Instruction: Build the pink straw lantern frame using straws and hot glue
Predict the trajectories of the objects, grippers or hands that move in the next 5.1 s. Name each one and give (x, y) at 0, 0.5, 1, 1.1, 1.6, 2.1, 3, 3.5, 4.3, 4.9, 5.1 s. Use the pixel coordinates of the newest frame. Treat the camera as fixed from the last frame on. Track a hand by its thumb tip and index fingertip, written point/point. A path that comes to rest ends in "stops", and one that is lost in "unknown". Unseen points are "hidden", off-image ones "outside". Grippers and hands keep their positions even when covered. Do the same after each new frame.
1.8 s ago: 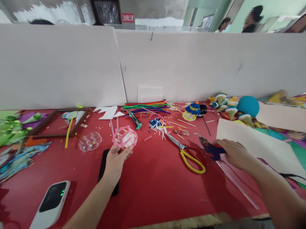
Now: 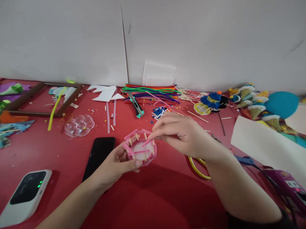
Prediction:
pink straw lantern frame: (141, 148) (141, 148) (141, 148) (141, 147) (141, 147) (140, 147) (125, 137) (124, 138) (125, 139) (131, 140) (135, 144)
short pink straw piece: (147, 142) (148, 148) (147, 149) (146, 149) (146, 148) (147, 149) (141, 138) (141, 140) (142, 141) hidden hidden
left hand: (143, 162)/(140, 138) (144, 162)/(141, 139) (144, 161)/(141, 138) (144, 161)/(141, 137) (145, 161)/(142, 138) (145, 161)/(141, 137) (133, 151)/(116, 133) (132, 150)/(115, 132) (131, 150)/(115, 130) (136, 152)/(122, 128) (140, 157)/(131, 131)
right hand: (159, 133)/(147, 142) (159, 136)/(149, 149) (160, 136)/(148, 149) (159, 136)/(147, 150) (157, 137)/(149, 148) (157, 137)/(149, 148) (142, 156)/(140, 127) (139, 154)/(139, 130) (139, 154)/(138, 131) (144, 150)/(140, 154) (142, 150)/(137, 155)

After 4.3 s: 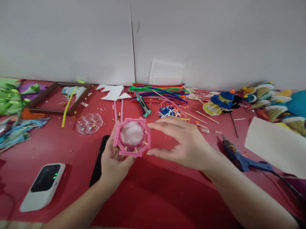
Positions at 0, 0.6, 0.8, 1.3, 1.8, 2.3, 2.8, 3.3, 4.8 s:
pink straw lantern frame: (132, 137) (139, 138) (143, 142) (155, 158) (155, 159) (152, 156) (151, 154) (151, 157) (139, 138)
short pink straw piece: (149, 139) hidden hidden hidden hidden hidden hidden hidden (152, 149)
left hand: (139, 148)/(123, 128) (144, 150)/(130, 126) (147, 155)/(138, 129) (156, 167)/(152, 141) (153, 168)/(153, 151) (149, 153)/(149, 159) (147, 151)/(148, 157) (149, 154)/(150, 157) (129, 145)/(126, 145)
right hand: (148, 152)/(146, 129) (152, 148)/(149, 152) (151, 148)/(146, 152) (157, 148)/(147, 151) (155, 149)/(150, 153) (153, 148)/(149, 154) (151, 149)/(145, 152) (149, 151)/(149, 157) (149, 161)/(151, 115)

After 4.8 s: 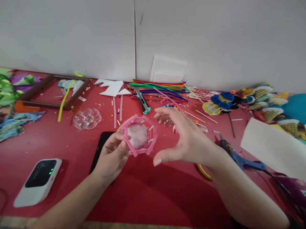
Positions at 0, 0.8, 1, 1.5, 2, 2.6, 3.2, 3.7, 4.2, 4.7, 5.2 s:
pink straw lantern frame: (139, 135) (143, 142) (149, 150) (155, 158) (152, 161) (151, 153) stops
short pink straw piece: (152, 146) (159, 146) (163, 157) (171, 167) (168, 167) (167, 156) (166, 158) stops
left hand: (128, 142)/(125, 142) (150, 170)/(131, 122) (152, 167)/(145, 131) (159, 181)/(155, 139) (158, 185)/(152, 139) (158, 174)/(149, 137) (158, 176)/(149, 138) (157, 175)/(151, 139) stops
right hand: (149, 158)/(152, 112) (153, 153)/(147, 130) (154, 162)/(154, 132) (159, 168)/(162, 141) (158, 170)/(161, 147) (168, 166)/(169, 143) (163, 169)/(166, 147) (165, 171)/(166, 150) (163, 169)/(165, 148) (164, 173)/(168, 144) (164, 171)/(167, 148)

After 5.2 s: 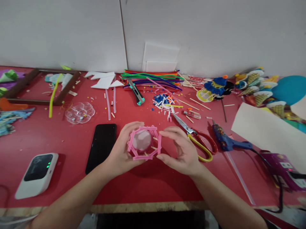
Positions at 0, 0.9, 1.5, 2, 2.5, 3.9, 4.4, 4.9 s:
pink straw lantern frame: (144, 142) (144, 143) (143, 144) (143, 144) (145, 147) (151, 151) (152, 151) (152, 153)
short pink straw piece: (159, 144) (159, 145) (159, 145) (159, 146) (161, 150) (163, 150) (163, 151) (164, 153)
left hand: (151, 161)/(144, 127) (151, 161)/(143, 127) (150, 163)/(142, 128) (151, 163)/(143, 128) (151, 167)/(145, 129) (148, 152)/(154, 138) (146, 152)/(154, 139) (146, 153)/(155, 141)
right hand: (157, 156)/(159, 134) (158, 160)/(161, 132) (157, 159)/(161, 133) (157, 158)/(160, 135) (169, 144)/(162, 134) (168, 141)/(162, 141) (167, 142)/(163, 141) (165, 143)/(163, 145)

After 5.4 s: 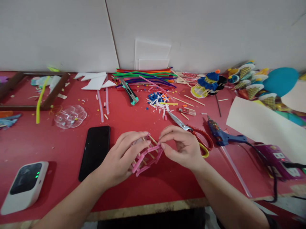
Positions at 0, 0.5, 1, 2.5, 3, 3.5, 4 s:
pink straw lantern frame: (148, 155) (148, 157) (148, 158) (142, 152) (146, 156) (147, 159) (148, 145)
short pink straw piece: (159, 155) (159, 155) (160, 158) (158, 152) (161, 160) (161, 165) hidden
left hand: (142, 157)/(149, 145) (145, 158)/(151, 144) (146, 161)/(153, 145) (150, 170)/(140, 135) (149, 170)/(145, 141) (150, 179)/(150, 142) (146, 163)/(137, 127)
right hand: (161, 144)/(159, 146) (162, 143)/(159, 146) (163, 144)/(160, 147) (162, 131)/(157, 129) (158, 142)/(155, 140) (159, 153)/(153, 149) (158, 149)/(152, 147)

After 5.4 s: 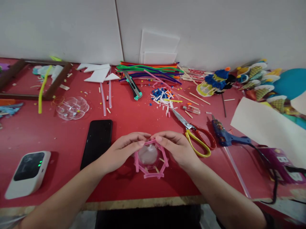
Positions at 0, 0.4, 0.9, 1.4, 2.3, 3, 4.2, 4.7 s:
pink straw lantern frame: (151, 157) (144, 129) (147, 131) (146, 151) (145, 147) (146, 155) (141, 143) (142, 142)
left hand: (148, 142)/(150, 148) (132, 126)/(133, 128) (141, 136)/(136, 125) (152, 176)/(144, 128) (151, 165)/(149, 133) (150, 170)/(152, 141) (143, 163)/(132, 142) (151, 156)/(134, 131)
right hand: (155, 137)/(152, 138) (158, 139)/(160, 129) (157, 135)/(156, 123) (154, 143)/(148, 141) (155, 142)/(149, 141) (157, 140)/(153, 136) (152, 157)/(148, 160) (158, 155)/(152, 155)

